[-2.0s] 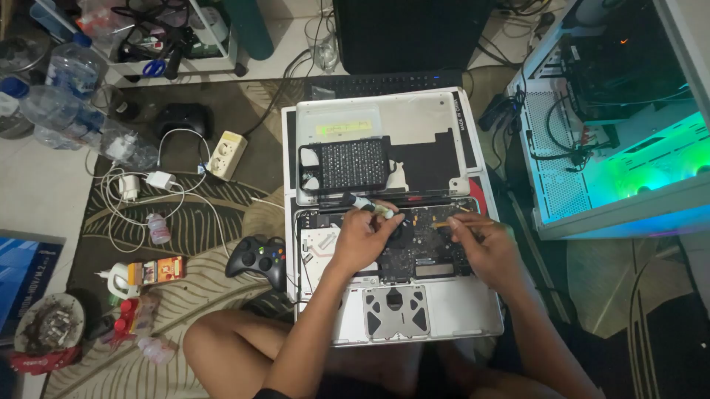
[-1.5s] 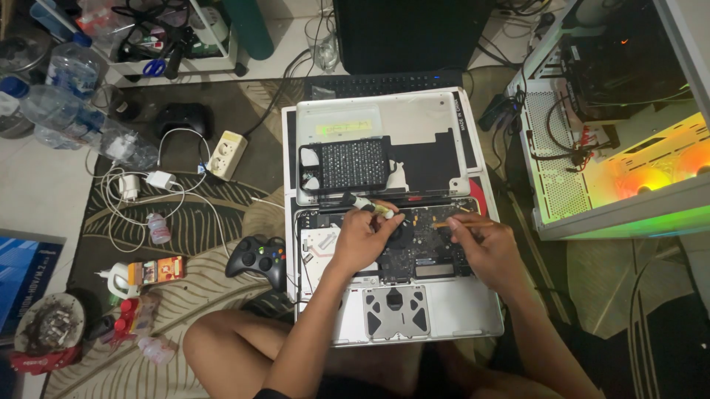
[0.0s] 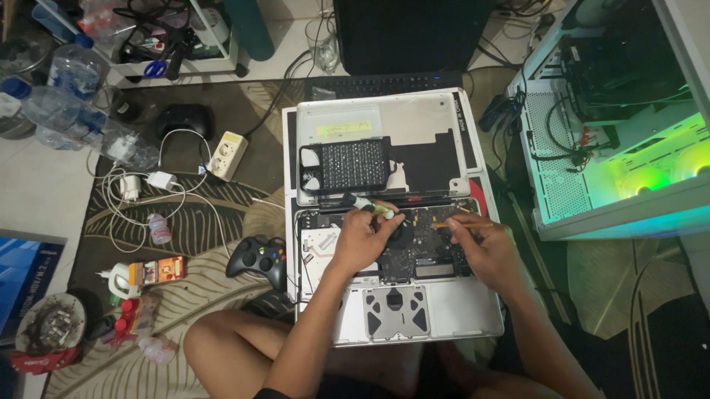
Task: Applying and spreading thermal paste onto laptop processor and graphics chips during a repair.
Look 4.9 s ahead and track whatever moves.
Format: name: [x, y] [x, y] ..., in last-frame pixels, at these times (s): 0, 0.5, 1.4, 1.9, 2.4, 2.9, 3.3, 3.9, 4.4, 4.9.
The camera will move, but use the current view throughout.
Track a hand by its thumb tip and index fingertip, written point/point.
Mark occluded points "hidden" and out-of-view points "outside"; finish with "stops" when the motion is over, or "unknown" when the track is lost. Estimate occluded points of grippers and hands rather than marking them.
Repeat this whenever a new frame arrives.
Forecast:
left hand: [398, 219]/[391, 226] [399, 220]/[396, 216] [398, 220]/[389, 233] [396, 218]/[390, 226] [398, 220]/[395, 214] [397, 218]/[391, 226] [398, 218]/[387, 232] [396, 219]/[393, 221] [401, 220]/[390, 233] [399, 220]/[382, 241]

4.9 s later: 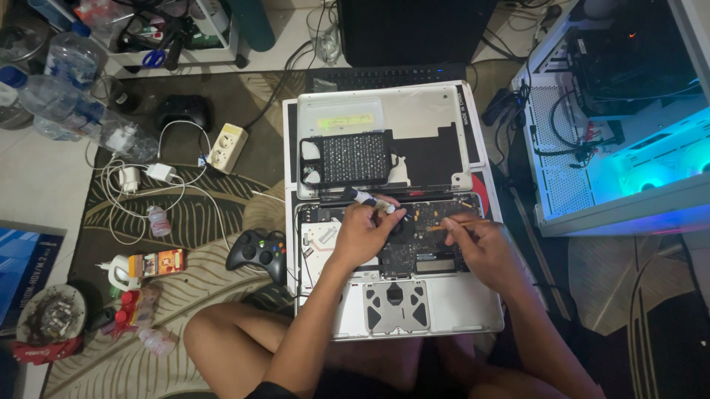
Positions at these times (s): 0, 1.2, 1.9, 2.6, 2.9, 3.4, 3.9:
small brush with orange handle: [453, 226] [453, 226] [452, 220] [440, 222] [441, 221] [448, 219] [469, 215]
left hand: [402, 214]/[384, 235] [402, 215]/[397, 219] [400, 210]/[395, 214] [399, 210]/[398, 216] [400, 213]/[397, 211] [400, 215]/[396, 213] [398, 213]/[385, 230]
right hand: [447, 224]/[447, 250] [449, 227]/[448, 251] [447, 220]/[442, 241] [434, 224]/[428, 233] [431, 226]/[426, 226] [439, 219]/[434, 231] [466, 206]/[459, 226]

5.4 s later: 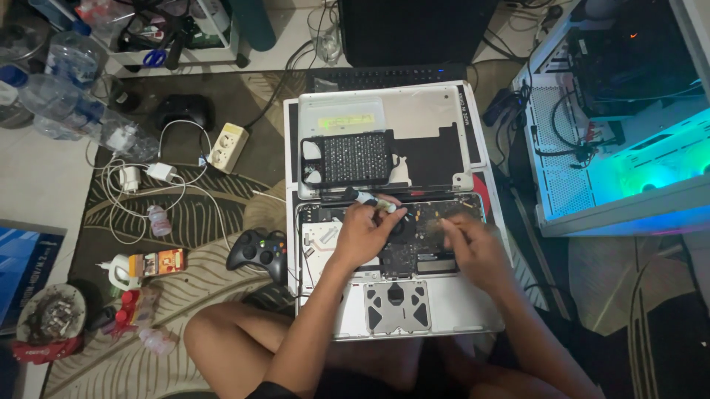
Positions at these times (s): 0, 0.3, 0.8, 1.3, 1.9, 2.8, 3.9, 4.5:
small brush with orange handle: [456, 224] [434, 234] [448, 227] [480, 223] [495, 231] [471, 232] [422, 250] [407, 257]
left hand: [401, 212]/[393, 223] [401, 213]/[387, 229] [401, 214]/[397, 217] [402, 216]/[398, 211] [399, 211]/[389, 227] [400, 214]/[398, 210] [399, 213]/[383, 229] [401, 214]/[390, 224]
right hand: [442, 225]/[443, 245] [428, 235]/[424, 248] [438, 227]/[439, 242] [474, 217]/[472, 236] [485, 216]/[482, 236] [462, 224]/[458, 238] [411, 253]/[414, 268] [402, 265]/[393, 262]

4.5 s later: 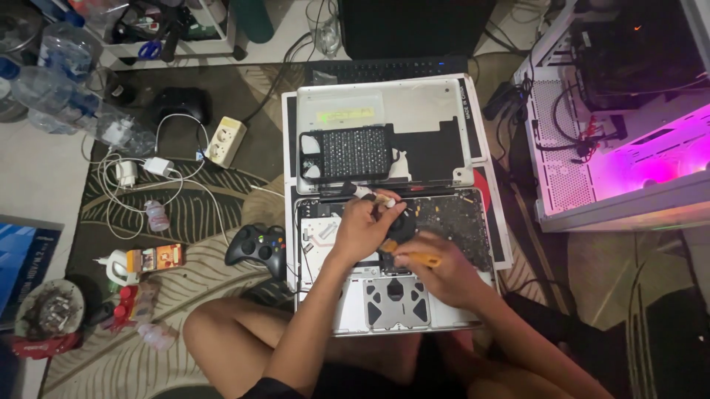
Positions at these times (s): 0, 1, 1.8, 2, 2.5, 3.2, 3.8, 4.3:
small brush with orange handle: [407, 254] [429, 252] [438, 243] [436, 246] [446, 244] [430, 245] [451, 236] [450, 236]
left hand: [401, 210]/[390, 220] [398, 209]/[388, 221] [401, 211]/[398, 207] stops
right hand: [402, 262]/[392, 259] [409, 253]/[416, 260] [423, 248]/[433, 257] [420, 248]/[427, 264] [429, 245]/[435, 253] [413, 247]/[420, 262] [441, 236]/[444, 253] [442, 236]/[442, 246]

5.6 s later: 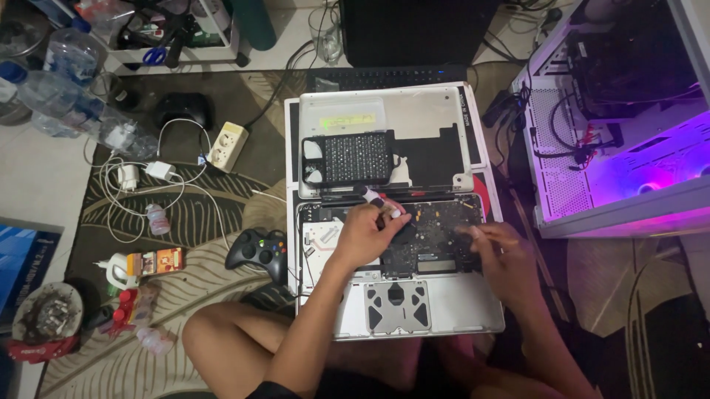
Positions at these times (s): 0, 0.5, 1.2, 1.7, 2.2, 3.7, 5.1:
small brush with orange handle: [480, 236] [504, 231] [506, 242] [510, 246] [511, 240] [480, 246] [491, 237]
left hand: [404, 220]/[399, 221] [404, 219]/[387, 235] [404, 219]/[394, 226] [402, 220]/[398, 215] [402, 219]/[389, 230] [403, 221]/[385, 237] [404, 221]/[401, 217]
right hand: [467, 232]/[467, 237] [503, 220]/[495, 249] [504, 226]/[495, 244] [507, 228]/[501, 248] [506, 233]/[501, 248] [471, 239]/[469, 266] [479, 232]/[474, 230]

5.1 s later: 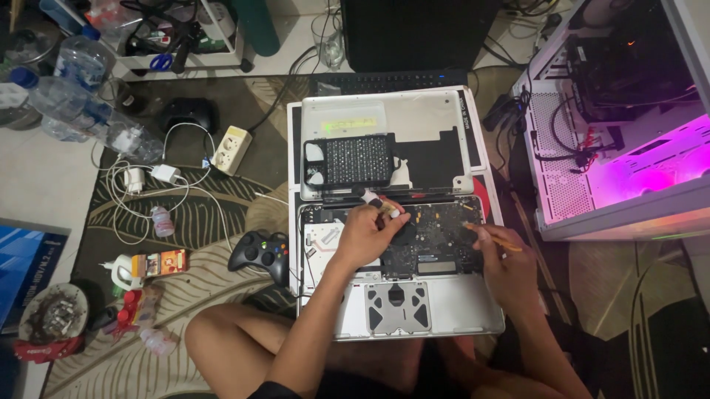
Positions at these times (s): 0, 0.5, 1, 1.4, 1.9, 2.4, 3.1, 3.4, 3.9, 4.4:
left hand: [404, 221]/[401, 218] [403, 221]/[399, 221] [401, 220]/[390, 235] [402, 221]/[398, 219] [404, 220]/[401, 216] [403, 220]/[396, 229] [403, 220]/[398, 221] [403, 220]/[400, 217] [406, 219]/[395, 229] [402, 218]/[387, 236]

